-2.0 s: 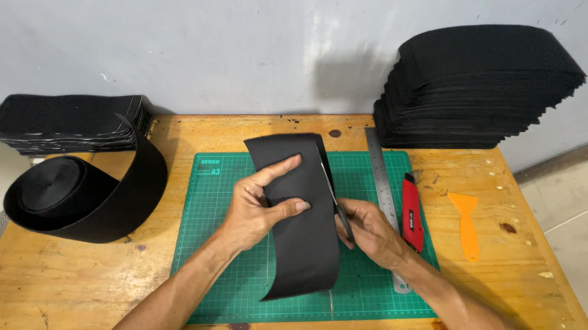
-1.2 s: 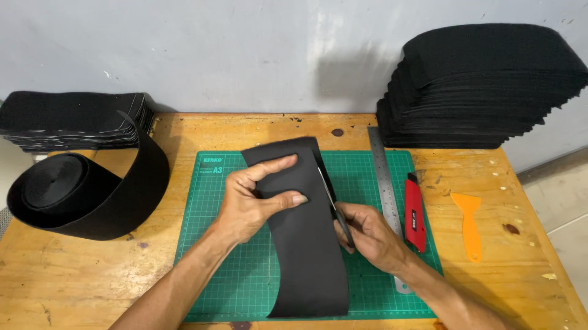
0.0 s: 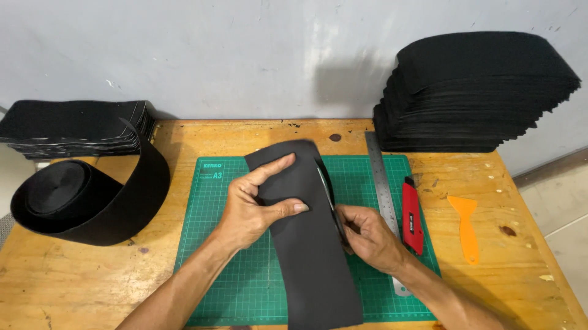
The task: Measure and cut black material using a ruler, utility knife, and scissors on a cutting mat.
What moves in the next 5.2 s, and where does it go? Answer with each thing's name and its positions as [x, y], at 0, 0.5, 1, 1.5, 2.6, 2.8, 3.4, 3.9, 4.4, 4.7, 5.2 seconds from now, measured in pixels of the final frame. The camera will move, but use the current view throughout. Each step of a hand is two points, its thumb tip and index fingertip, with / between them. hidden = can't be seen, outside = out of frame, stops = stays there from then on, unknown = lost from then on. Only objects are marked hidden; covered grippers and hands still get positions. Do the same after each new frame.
black rectangular fabric piece: [308, 234] [309, 237] [310, 241] [311, 243] [296, 252] [293, 249] [304, 248] [305, 250] stops
black-handled scissors: [334, 209] [335, 208] [337, 206] [339, 204] [323, 219] stops
left hand: [303, 208]/[294, 161] [307, 212]/[298, 165] [313, 218]/[300, 164] [314, 220]/[302, 169] [293, 189]/[293, 178] [289, 186]/[286, 174] [300, 193]/[298, 182] [303, 196]/[299, 182] [305, 200]/[303, 185] stops
right hand: [333, 219]/[342, 240] [332, 215]/[343, 238] [331, 219]/[340, 238] [331, 217]/[341, 235] [320, 233]/[334, 247] [320, 236]/[333, 248] [319, 227]/[329, 245] [320, 227]/[332, 244] [322, 228]/[308, 235] [321, 227]/[329, 246] [320, 228]/[329, 245]

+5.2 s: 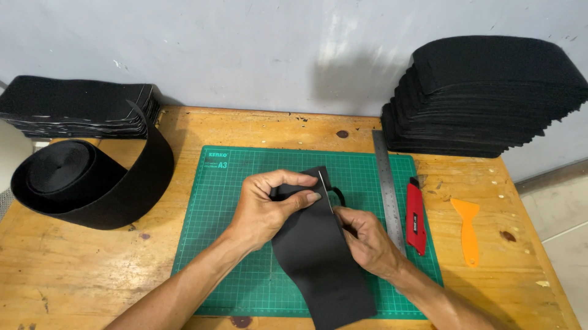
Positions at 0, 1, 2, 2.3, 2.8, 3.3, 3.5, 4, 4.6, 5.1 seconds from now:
left hand: [317, 195]/[315, 181] [314, 191]/[314, 178] [312, 190]/[312, 175] [315, 194]/[315, 178] [317, 198]/[318, 180] [318, 198]/[319, 179] [318, 199]/[319, 179] [321, 201]/[322, 184] [320, 201]/[320, 181] [313, 190]/[307, 173]

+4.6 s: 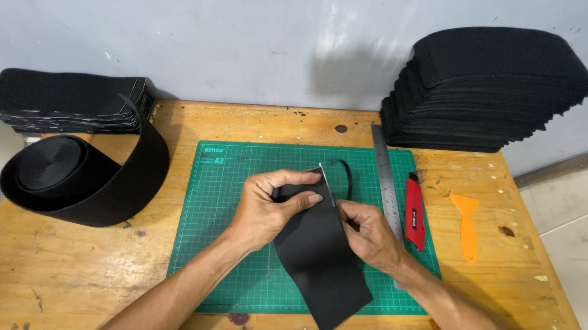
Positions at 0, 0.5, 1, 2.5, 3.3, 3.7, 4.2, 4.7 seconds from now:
black-handled scissors: [334, 204] [330, 204] [330, 204] [327, 206] [326, 207] [327, 207] [327, 204] [345, 194]
left hand: [319, 197]/[318, 177] [311, 186]/[305, 168] [314, 188]/[309, 170] [304, 181]/[296, 162] [303, 178]/[295, 165] [307, 181]/[300, 168] [312, 188]/[305, 175] [303, 180]/[296, 161]
right hand: [330, 214]/[340, 235] [327, 224]/[334, 235] [326, 222]/[333, 232] [326, 221]/[350, 234] [325, 223]/[345, 236] [326, 219]/[348, 233] [324, 218]/[342, 233] [334, 211]/[336, 221]

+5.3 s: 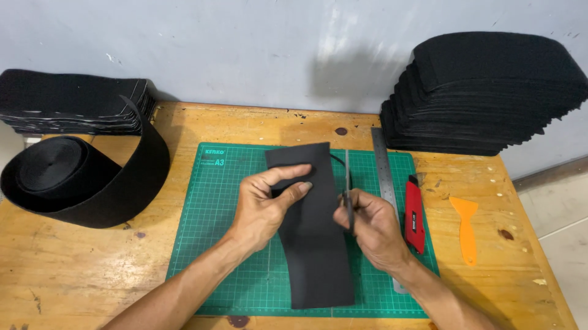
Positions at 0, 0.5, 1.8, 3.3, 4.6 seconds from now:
black rectangular fabric piece: [311, 225] [298, 223] [312, 219] [241, 144] [249, 165]
black-handled scissors: [348, 192] [338, 201] [338, 199] [368, 180] [507, 253]
left hand: [309, 186]/[308, 167] [297, 175]/[293, 158] [317, 191]/[307, 160] [232, 125]/[216, 110] [250, 146]/[242, 130]
right hand: [337, 213]/[343, 215] [330, 216]/[337, 227] [332, 212]/[338, 226] [362, 204]/[374, 170] [479, 257]/[514, 239]

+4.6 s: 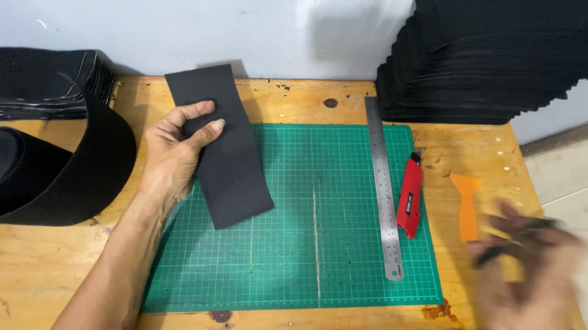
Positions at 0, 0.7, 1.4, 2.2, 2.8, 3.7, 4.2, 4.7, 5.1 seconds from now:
black rectangular fabric piece: [223, 147] [267, 211] [264, 200] [257, 158] [255, 151] [266, 165] [265, 163] [259, 172] [259, 183]
black-handled scissors: [514, 240] [351, 128] [362, 139] [349, 151] [349, 166] [353, 166] [358, 171] stops
left hand: [222, 124]/[213, 105] [283, 194]/[297, 157] [273, 167]/[281, 147] [239, 145]/[222, 103] [243, 142]/[235, 114] [248, 165]/[240, 134] [251, 165]/[233, 128] [266, 145]/[255, 163] [265, 165]/[263, 163]
right hand: [482, 244]/[524, 225] [332, 155]/[357, 134] [346, 156]/[369, 140] [342, 170]/[353, 167] [354, 183]/[365, 172] [358, 186]/[372, 184] [341, 225]/[327, 192] [279, 257]/[282, 234] [275, 274]/[266, 235]

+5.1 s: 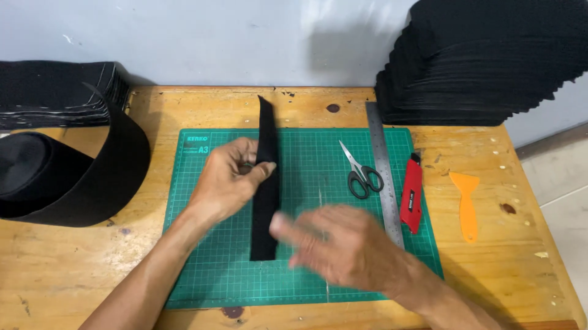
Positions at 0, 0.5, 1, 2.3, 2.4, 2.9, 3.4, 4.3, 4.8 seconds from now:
black rectangular fabric piece: [266, 182] [278, 183] [283, 187] [287, 205] stops
red utility knife: [412, 194] [412, 194] [423, 188] stops
orange plastic scraper: [467, 203] [467, 203] hidden [481, 237] [480, 239] [472, 236] [481, 234] [265, 180] [247, 150]
left hand: [271, 165]/[270, 164] [265, 167]/[261, 141] [277, 176]/[268, 152] [277, 257]/[269, 217] [278, 262]/[273, 222] [277, 272]/[273, 232] [281, 276]/[274, 232] [279, 276]/[277, 243] [279, 278]/[275, 240]
right hand: [286, 264]/[278, 225] [395, 182]/[418, 170] [412, 185]/[421, 170] [461, 214]/[488, 205] [463, 216]/[487, 205] [483, 221]/[487, 211] [487, 221]/[483, 204] [304, 191]/[302, 178] [297, 146]/[305, 156]

